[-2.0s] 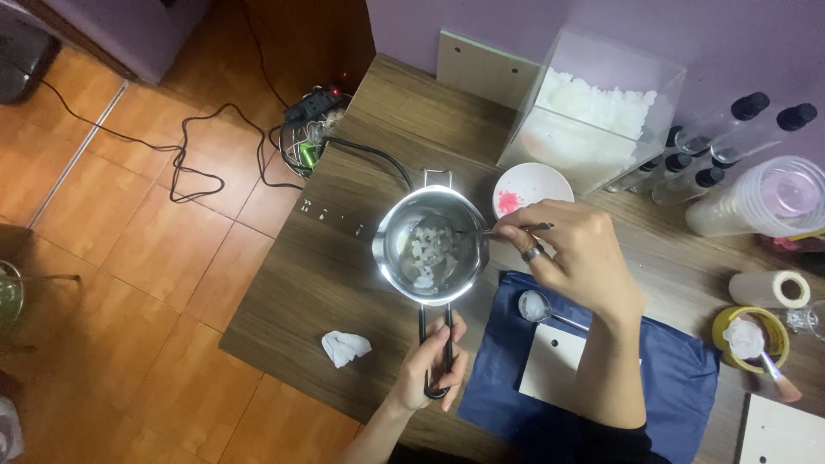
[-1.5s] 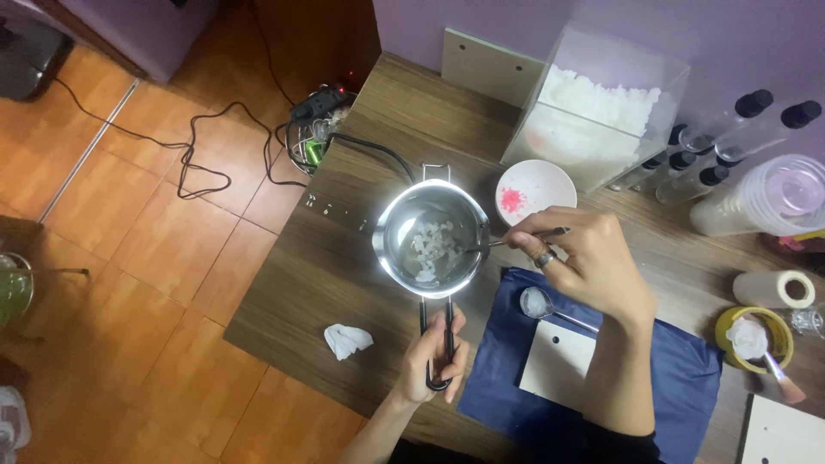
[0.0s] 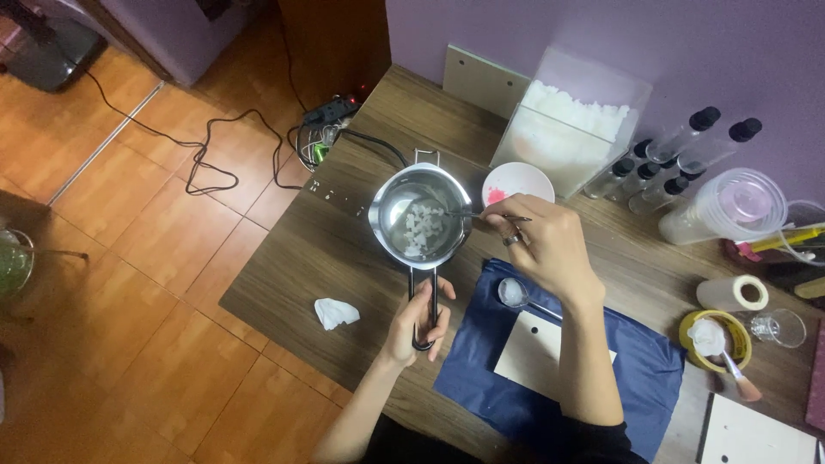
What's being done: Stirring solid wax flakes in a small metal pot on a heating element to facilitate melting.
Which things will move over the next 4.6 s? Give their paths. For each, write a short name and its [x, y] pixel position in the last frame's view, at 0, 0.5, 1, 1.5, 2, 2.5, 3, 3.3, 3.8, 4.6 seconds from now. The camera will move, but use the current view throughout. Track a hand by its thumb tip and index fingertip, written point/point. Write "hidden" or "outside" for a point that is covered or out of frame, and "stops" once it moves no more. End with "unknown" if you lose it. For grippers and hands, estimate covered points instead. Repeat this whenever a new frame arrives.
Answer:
thin metal stirring spoon: [477, 215] [474, 228] [469, 218] [481, 233] [476, 216] [453, 236] [464, 212] [444, 218] [448, 214] [451, 217]
left hand: [426, 284]/[454, 292] [421, 281]/[448, 292] [422, 283]/[449, 293] [422, 284]/[446, 299] [426, 285]/[446, 301] [418, 280]/[438, 298] [409, 283]/[429, 303] [406, 283]/[426, 303] [398, 274]/[426, 306] [398, 275]/[428, 308]
right hand: [488, 211]/[488, 223] [484, 221]/[484, 236] [473, 215]/[471, 222] [487, 220]/[487, 239] [483, 213]/[479, 223] [454, 233]/[453, 237] [468, 215]/[462, 219] [447, 216]/[444, 218] [451, 217]/[448, 212] [452, 222]/[451, 217]

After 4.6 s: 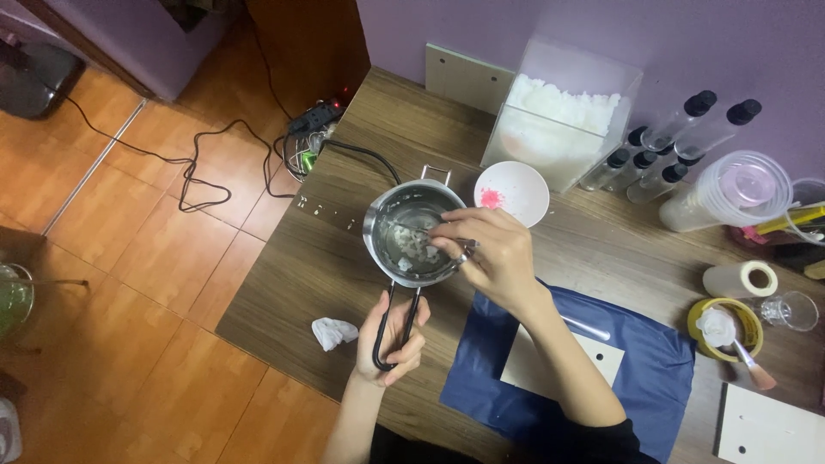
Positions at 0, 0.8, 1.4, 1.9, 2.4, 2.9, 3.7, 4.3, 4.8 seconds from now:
thin metal stirring spoon: [433, 235] [464, 249] [459, 228] [435, 231] [464, 215] [478, 208] [477, 210] [473, 239] [470, 243]
left hand: [386, 293]/[419, 326] [388, 298]/[419, 330] [388, 288]/[429, 311] [388, 291]/[442, 306] [381, 289]/[425, 308] [389, 291]/[418, 308] [392, 292]/[420, 308] stops
right hand: [434, 240]/[434, 234] [468, 247]/[465, 257] [469, 227]/[467, 231] [444, 236]/[435, 239] [476, 209]/[471, 212] [491, 196]/[490, 211] [496, 202]/[489, 210] [480, 225]/[475, 239] [477, 234]/[474, 243]

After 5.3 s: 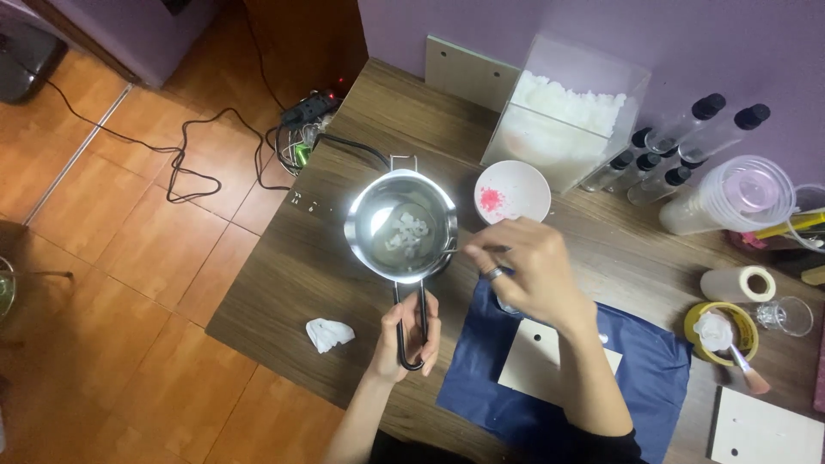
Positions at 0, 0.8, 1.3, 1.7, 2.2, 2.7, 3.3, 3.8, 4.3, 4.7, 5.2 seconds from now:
steel melting pot with black handle: [402, 226] [400, 234] [408, 236] [413, 235] [418, 233] [417, 227] stops
thin metal stirring spoon: [464, 250] [440, 254] [423, 253] [433, 250] [449, 236] [473, 213] [464, 212] [463, 210] [461, 213] [463, 220] [439, 244]
left hand: [395, 300]/[437, 311] [402, 311]/[447, 318] [409, 306]/[455, 323] [411, 306]/[457, 324] [404, 300]/[449, 323] [389, 292]/[448, 312] [384, 289]/[449, 296] stops
right hand: [468, 247]/[470, 255] [445, 261]/[446, 259] [426, 265]/[422, 259] [440, 250]/[430, 246] [457, 234]/[454, 234] [485, 212]/[476, 214] [478, 207]/[472, 213] [478, 206]/[469, 214] [475, 210]/[468, 219] [472, 217]/[470, 226] [441, 240]/[435, 243]

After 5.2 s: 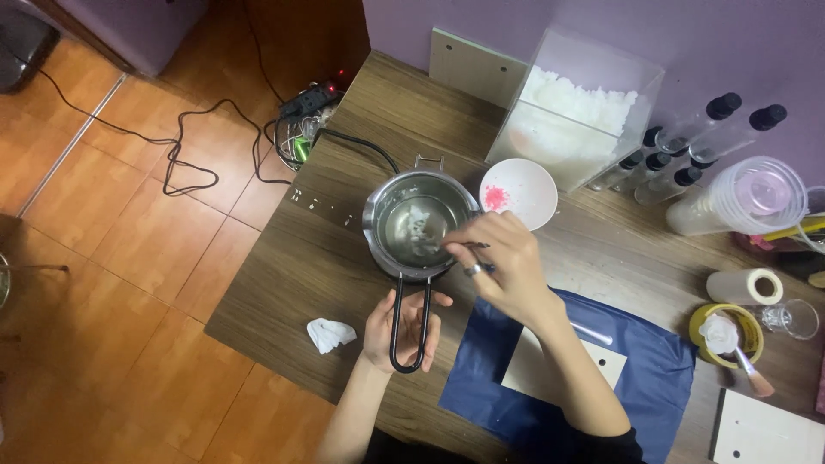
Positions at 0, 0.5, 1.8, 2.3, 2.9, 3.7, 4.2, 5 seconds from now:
thin metal stirring spoon: [446, 245] [471, 223] [456, 224] [457, 224] [454, 227] [442, 231] [456, 226] [472, 218]
right hand: [449, 241]/[442, 244] [482, 220]/[480, 226] [464, 225]/[455, 223] [467, 225]/[458, 226] [462, 227]/[454, 228] [455, 237]/[445, 237] [462, 231]/[457, 231] [483, 210]/[475, 218]

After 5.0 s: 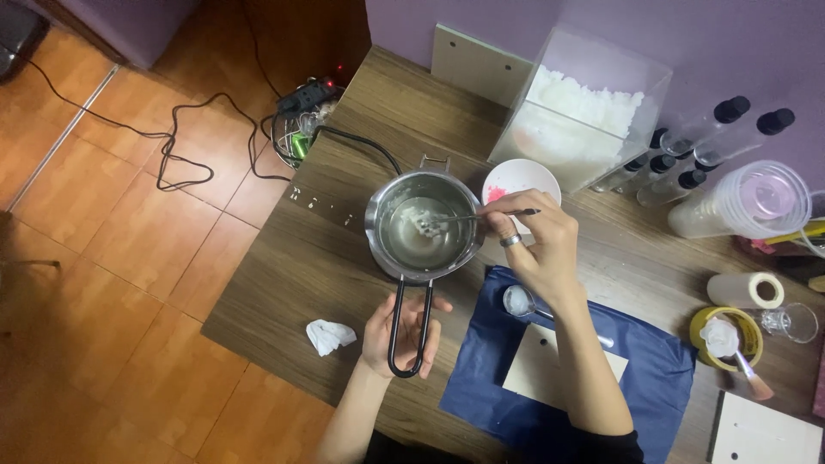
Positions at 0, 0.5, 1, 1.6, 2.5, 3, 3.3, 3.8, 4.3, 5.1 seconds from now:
thin metal stirring spoon: [477, 217] [475, 208] [471, 208] [464, 210] [467, 213] [500, 219] [508, 221] [509, 215] [517, 236] [520, 232]
left hand: [389, 296]/[449, 303] [390, 296]/[450, 302] [390, 294]/[449, 302] [391, 295]/[450, 302] [391, 295]/[447, 304] [378, 295]/[431, 315] [377, 298]/[430, 315] [376, 296]/[425, 316] [377, 296]/[425, 317] [385, 298]/[432, 318]
right hand: [488, 208]/[480, 217] [489, 198]/[485, 212] [488, 192]/[489, 188] [499, 184]/[490, 187] [495, 188]/[502, 205] [521, 208]/[529, 211] [527, 212]/[534, 212] [532, 210]/[534, 214] [530, 223]/[526, 236] [541, 230]/[542, 246]

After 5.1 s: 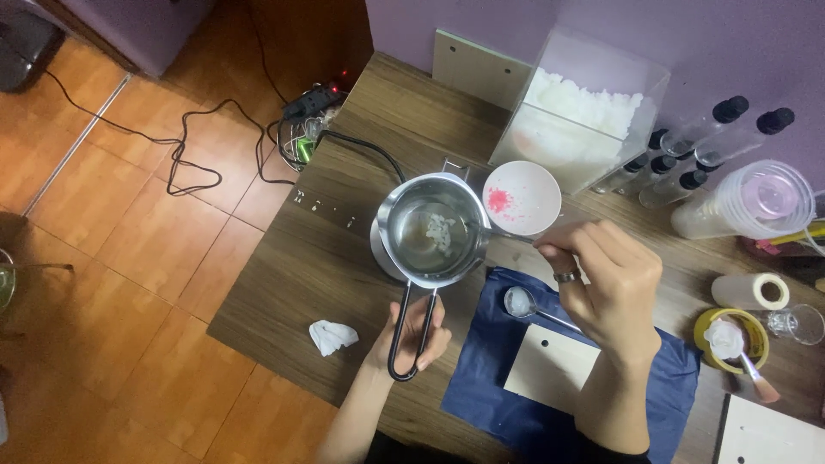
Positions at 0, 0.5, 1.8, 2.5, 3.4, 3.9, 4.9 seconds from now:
steel melting pot with black handle: [433, 229] [433, 231] [430, 236] [407, 240] [411, 242] [407, 242] [421, 247]
thin metal stirring spoon: [518, 238] [507, 264] [494, 248] [442, 229] [440, 227] [437, 223] [454, 229]
left hand: [387, 304]/[434, 324] [396, 308]/[444, 324] [423, 320]/[463, 325] [396, 318]/[446, 324] [426, 321]/[441, 336] [426, 318]/[443, 336] [408, 308]/[467, 333]
right hand: [539, 237]/[540, 252] [531, 261]/[530, 274] [528, 258]/[519, 271] [463, 198]/[450, 204] [477, 212]/[439, 196] [489, 208]/[440, 198] [452, 206]/[447, 218]

